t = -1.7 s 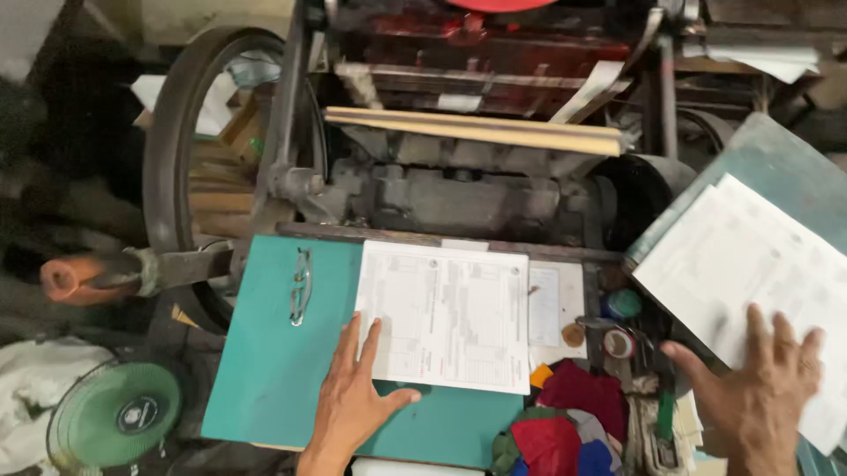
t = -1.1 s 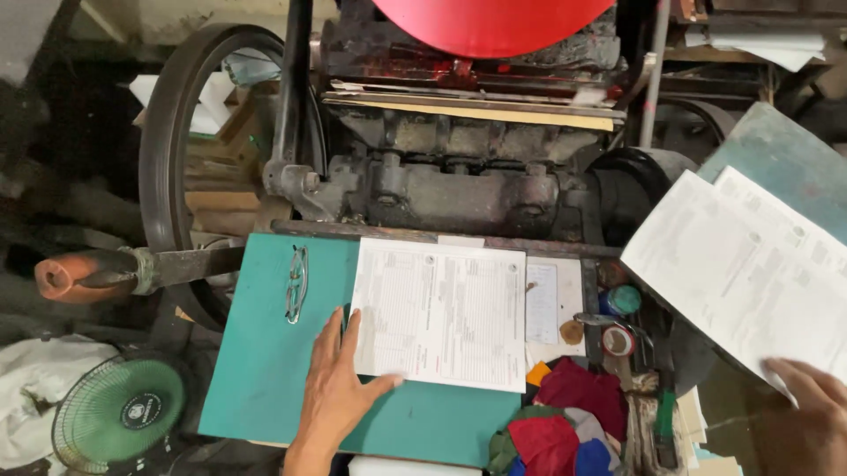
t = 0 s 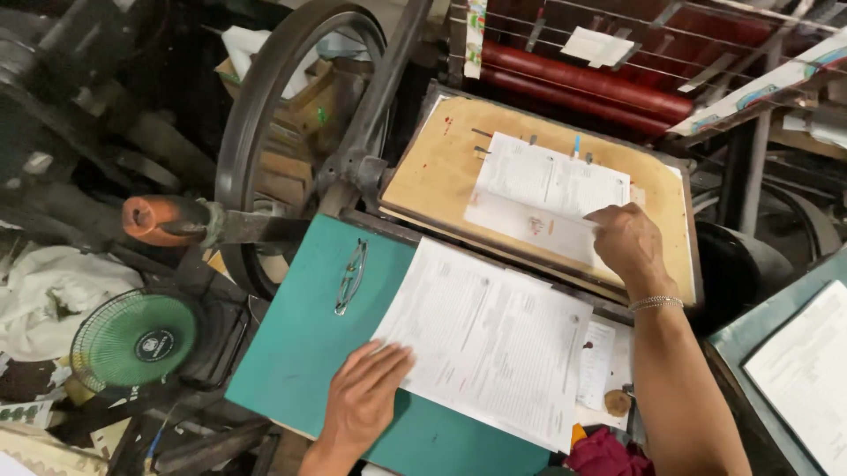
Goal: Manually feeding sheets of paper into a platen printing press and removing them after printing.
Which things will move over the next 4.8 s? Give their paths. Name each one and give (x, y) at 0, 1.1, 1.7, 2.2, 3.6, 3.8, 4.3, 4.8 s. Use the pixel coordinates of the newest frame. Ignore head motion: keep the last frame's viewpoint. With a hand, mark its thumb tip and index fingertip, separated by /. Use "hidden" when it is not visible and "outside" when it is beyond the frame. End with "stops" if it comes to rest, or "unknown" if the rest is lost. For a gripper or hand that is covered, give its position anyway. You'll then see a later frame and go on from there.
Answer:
printed paper form: (479, 341) (508, 346) (508, 346) hidden hidden hidden hidden hidden
printed paper form: (551, 185) hidden (523, 199) (495, 351) (514, 357) (514, 357) hidden hidden
printed paper form: (807, 377) outside (611, 230) (560, 194) (576, 204) (543, 206) (493, 345) (513, 346)
printed paper form: hidden hidden (834, 379) (834, 379) (732, 335) (639, 261) (563, 196) hidden
printed paper form: hidden hidden hidden hidden outside outside outside (832, 392)
left hand: (392, 372)/(406, 355) (430, 360)/(410, 313) (514, 263)/(504, 221) (421, 393)/(416, 350) (547, 273)/(538, 219) (512, 259)/(513, 232) (412, 390)/(414, 361) (438, 404)/(419, 334)
right hand: (600, 230)/(590, 220) outside (672, 306)/(650, 292) (604, 253)/(600, 228) (791, 449)/(781, 421) (701, 325)/(674, 306) (600, 248)/(594, 220) unknown

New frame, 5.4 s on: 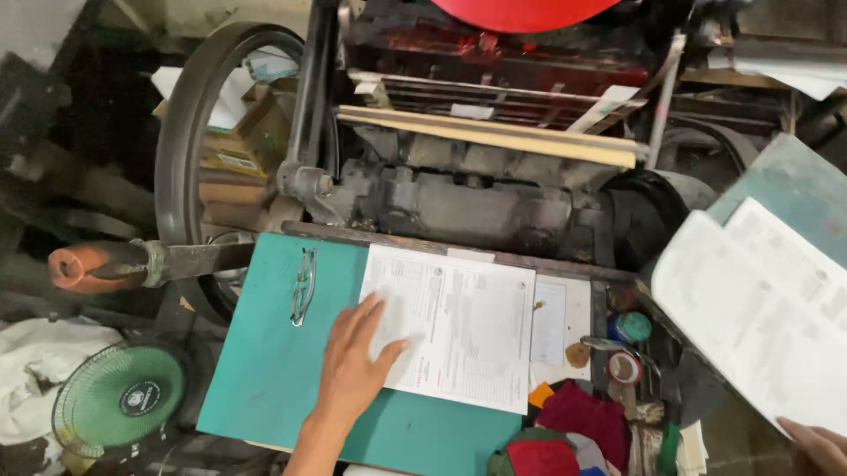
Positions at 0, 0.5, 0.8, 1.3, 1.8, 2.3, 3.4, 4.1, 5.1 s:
printed paper form: hidden (451, 178) (411, 298) (432, 329) (447, 329) (447, 329) hidden hidden hidden
printed paper form: (754, 324) (511, 205) (477, 168) (478, 163) (480, 158) (482, 153) (442, 335) (445, 328) hidden
printed paper form: (794, 251) (794, 251) (794, 251) (794, 251) (779, 307) (661, 278) hidden hidden (415, 320)
printed paper form: hidden hidden hidden hidden hidden (736, 289) (736, 289) (780, 333) (480, 169)
left hand: (405, 346)/(377, 303) (440, 239)/(437, 216) (358, 340)/(368, 324) (395, 407)/(360, 341) (393, 393)/(360, 339) (453, 276)/(441, 236) (393, 411)/(361, 346) (389, 384)/(358, 327) (346, 372)/(358, 353)
right hand: (775, 452)/(774, 414) (595, 250)/(578, 247) (544, 198)/(531, 192) (669, 335)/(689, 316) (794, 428)/(807, 408) (731, 383)/(713, 361) (632, 349)/(651, 328) (779, 465)/(794, 435) (550, 204)/(536, 198)

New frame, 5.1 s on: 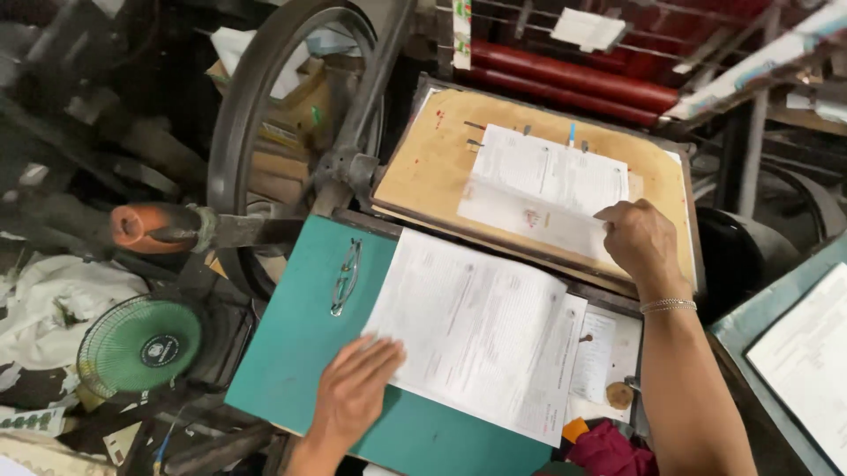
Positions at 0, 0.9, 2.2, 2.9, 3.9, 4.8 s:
printed paper form: (463, 324) (487, 328) hidden hidden hidden hidden
printed paper form: (549, 178) hidden (481, 338) (508, 337) (508, 337) hidden
printed paper form: (807, 357) outside (548, 179) hidden (525, 223) (510, 339)
printed paper form: hidden hidden (799, 368) outside (599, 213) hidden
left hand: (384, 364)/(399, 347) (426, 389)/(408, 323) (400, 374)/(413, 353) (432, 389)/(414, 320) (485, 250)/(494, 227) (426, 395)/(404, 339)
right hand: (614, 226)/(600, 218) outside (595, 227)/(581, 211) outside (656, 275)/(644, 275) (783, 432)/outside

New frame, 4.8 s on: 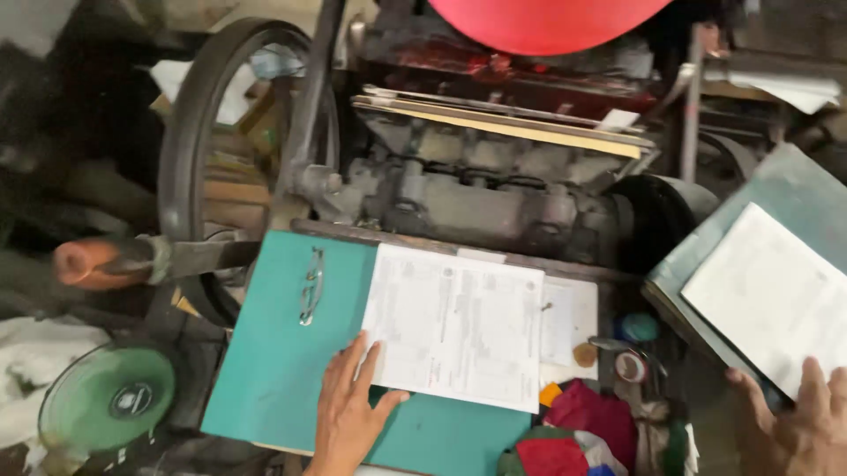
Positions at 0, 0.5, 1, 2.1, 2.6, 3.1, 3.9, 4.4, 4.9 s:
printed paper form: hidden hidden (503, 178) (467, 328) (467, 328) (467, 328) hidden hidden hidden
printed paper form: (774, 297) hidden hidden hidden hidden (495, 171) (426, 332) (461, 338) (461, 338)
printed paper form: hidden hidden (777, 249) (777, 249) (785, 320) (666, 257) (509, 151) stops
printed paper form: hidden hidden hidden hidden hidden (786, 237) (786, 237) (783, 319) (754, 326)
left hand: (402, 397)/(373, 346) (412, 378)/(378, 322) (497, 248)/(477, 197) (413, 402)/(390, 343) (401, 384)/(365, 326) (492, 253)/(478, 208) (399, 411)/(356, 344) (401, 401)/(373, 336) (457, 298)/(444, 262)

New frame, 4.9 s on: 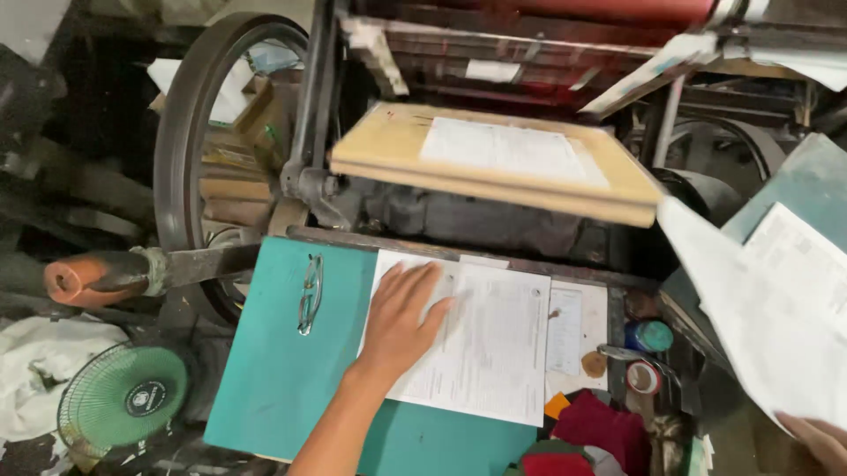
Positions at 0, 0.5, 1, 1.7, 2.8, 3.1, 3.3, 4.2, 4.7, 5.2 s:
printed paper form: (503, 149) (473, 255) (436, 340) (455, 325) hidden hidden hidden hidden hidden hidden
printed paper form: (754, 324) (510, 188) (492, 157) hidden (391, 305) (398, 336) (432, 347) (432, 347) (432, 347) hidden
printed paper form: (801, 258) (801, 258) (801, 258) (833, 377) (482, 157) (494, 152) (494, 152) (494, 152) (455, 253) (434, 336)
printed paper form: hidden hidden hidden (780, 292) (780, 292) (780, 292) (780, 292) (686, 292) (506, 172) (485, 155)
left hand: (447, 302)/(433, 266) (404, 276)/(417, 259) (392, 419)/(362, 364) (445, 387)/(414, 327) (356, 361)/(366, 343) (390, 408)/(352, 349) (400, 406)/(365, 345) (474, 276)/(459, 232) (393, 295)/(405, 277) (399, 413)/(361, 345)
right hand: (758, 425)/(760, 399) (586, 232)/(568, 228) (610, 225)/(621, 208) (699, 390)/(719, 364) (567, 194)/(562, 186) (581, 245)/(588, 213) (726, 356)/(763, 346) (743, 414)/(739, 381) (571, 214)/(553, 210) (578, 284)/(576, 262)

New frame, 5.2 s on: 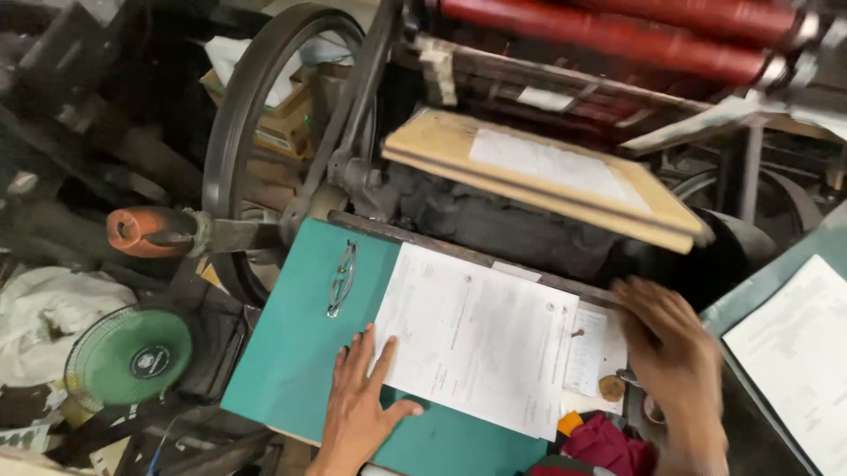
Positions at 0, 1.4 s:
printed paper form: (470, 338) (489, 343)
printed paper form: (549, 168) (509, 177)
printed paper form: (797, 346) (600, 223)
left hand: (421, 410)/(392, 336) (488, 242)/(490, 210)
right hand: (626, 309)/(627, 287) (662, 301)/(643, 294)

